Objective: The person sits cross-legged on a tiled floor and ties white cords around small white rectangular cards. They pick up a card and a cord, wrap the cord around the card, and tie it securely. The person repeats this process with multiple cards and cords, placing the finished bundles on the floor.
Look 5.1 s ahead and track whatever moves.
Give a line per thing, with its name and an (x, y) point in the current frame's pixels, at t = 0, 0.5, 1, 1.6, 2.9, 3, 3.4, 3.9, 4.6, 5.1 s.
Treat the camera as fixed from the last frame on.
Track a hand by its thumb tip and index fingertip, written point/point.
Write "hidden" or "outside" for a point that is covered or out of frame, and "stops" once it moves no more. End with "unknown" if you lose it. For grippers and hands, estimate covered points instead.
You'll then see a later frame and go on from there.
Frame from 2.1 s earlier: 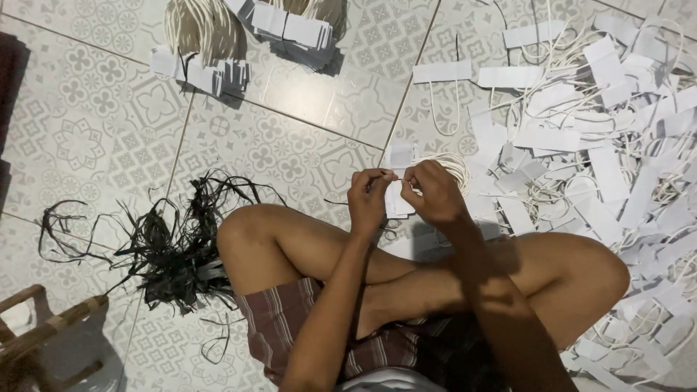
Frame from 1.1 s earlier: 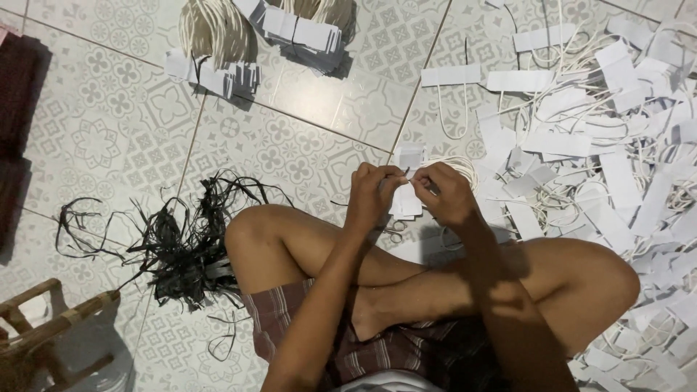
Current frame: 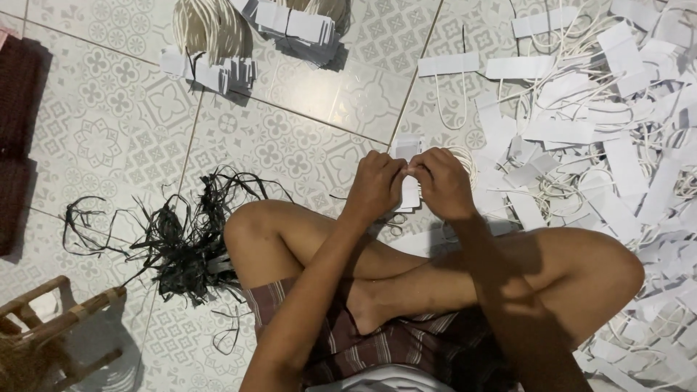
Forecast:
left hand: (403, 169)/(407, 168) (399, 170)/(401, 167) (396, 171)/(397, 168) stops
right hand: (411, 167)/(411, 168) (407, 173)/(408, 169) (406, 172)/(407, 170) (405, 172)/(406, 171) (403, 169)/(401, 167) (401, 170)/(401, 167) (401, 167)/(400, 167) (397, 172)/(398, 167) stops

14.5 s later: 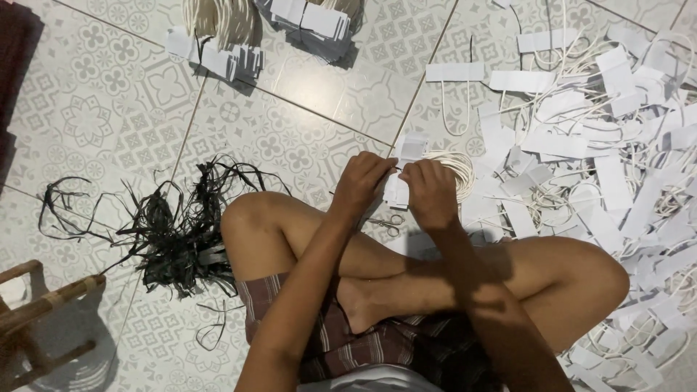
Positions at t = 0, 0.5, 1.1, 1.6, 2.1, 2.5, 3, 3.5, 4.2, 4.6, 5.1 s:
tied bundle of white cards with cord loops: (426, 172) (426, 171) (430, 154) (413, 156) (397, 164) (392, 142) (395, 143) (394, 143) (390, 131) (382, 134) (287, 87)
left hand: (393, 167)/(395, 164) (393, 166)/(390, 168) (398, 158)/(375, 155) (399, 175)/(371, 140) (354, 139)/(367, 115) (350, 124)/(355, 97) (330, 120)/(350, 99) (352, 122)/(365, 99) (313, 109)/(338, 102) (372, 148)/(341, 116) (270, 91)/(233, 100)
right hand: (399, 173)/(407, 172) (404, 171)/(408, 173) (406, 177)/(412, 165) (412, 169)/(434, 161) (434, 150)/(428, 126) (445, 122)/(420, 99) (457, 141)/(437, 114) (441, 140)/(422, 109) (444, 118)/(422, 125) (402, 126)/(409, 124) (293, 71)/(316, 79)

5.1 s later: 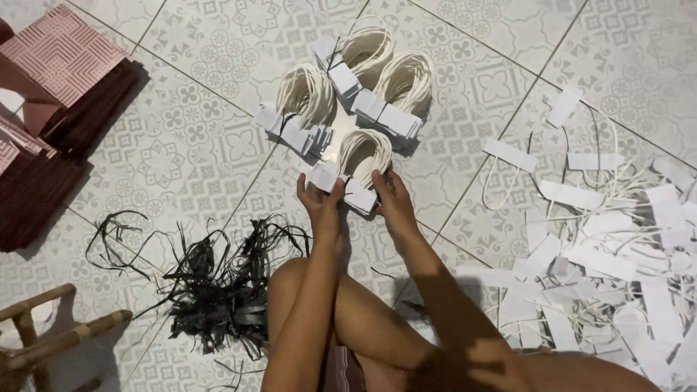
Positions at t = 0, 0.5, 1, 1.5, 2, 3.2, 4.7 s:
tied bundle of white cards with cord loops: (355, 171) (350, 155) stops
white card with cord loop: hidden hidden (598, 250) (598, 250) (580, 255) (474, 295) (457, 320)
left hand: (342, 175)/(302, 174) (310, 194)/(299, 192) (511, 268)/(504, 256) (574, 279)/(568, 269) (583, 302)/(573, 301) (459, 279)/(460, 280) (478, 298)/(487, 275)
right hand: (371, 166)/(382, 168) (421, 192)/(421, 189) (639, 250)/(632, 242) (643, 236)/(655, 231) (595, 243)/(596, 236) (484, 284)/(495, 268) (473, 281)/(480, 283)

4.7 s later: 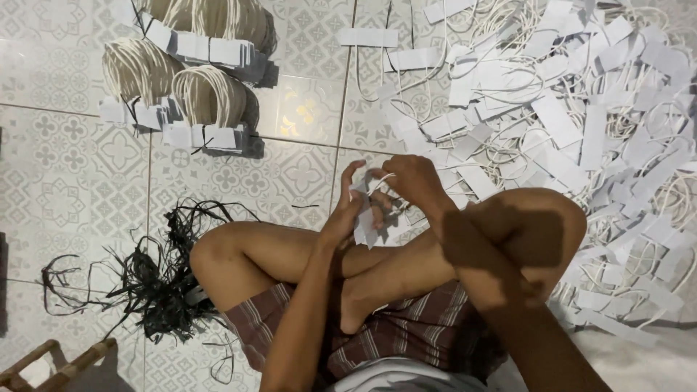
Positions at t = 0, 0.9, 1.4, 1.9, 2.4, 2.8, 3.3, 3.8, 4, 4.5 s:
white card with cord loop: (365, 216) (349, 201) (319, 188) (322, 183) (322, 196) (306, 214) (329, 171) (325, 145) (331, 145) (329, 157)
white card with cord loop: hidden hidden (439, 122) (439, 122) (428, 136) (415, 164) (376, 173) (341, 148) (350, 148) (341, 155)
left hand: (353, 185)/(370, 162) (329, 155)/(347, 157) (285, 154)/(307, 150) (296, 151)/(316, 146) (293, 166)/(314, 160) (271, 174)/(301, 162) (352, 161)/(355, 148) (346, 143)/(337, 124) (344, 141)/(342, 125) (341, 130)/(354, 121)
right hand: (377, 176)/(386, 174) (386, 159)/(397, 180) (369, 167)/(395, 114) (413, 146)/(414, 133) (419, 136)/(423, 134) (412, 163)/(418, 146) (392, 153)/(385, 143) (370, 135)/(369, 140) (374, 126)/(380, 131) (370, 138)/(380, 139)

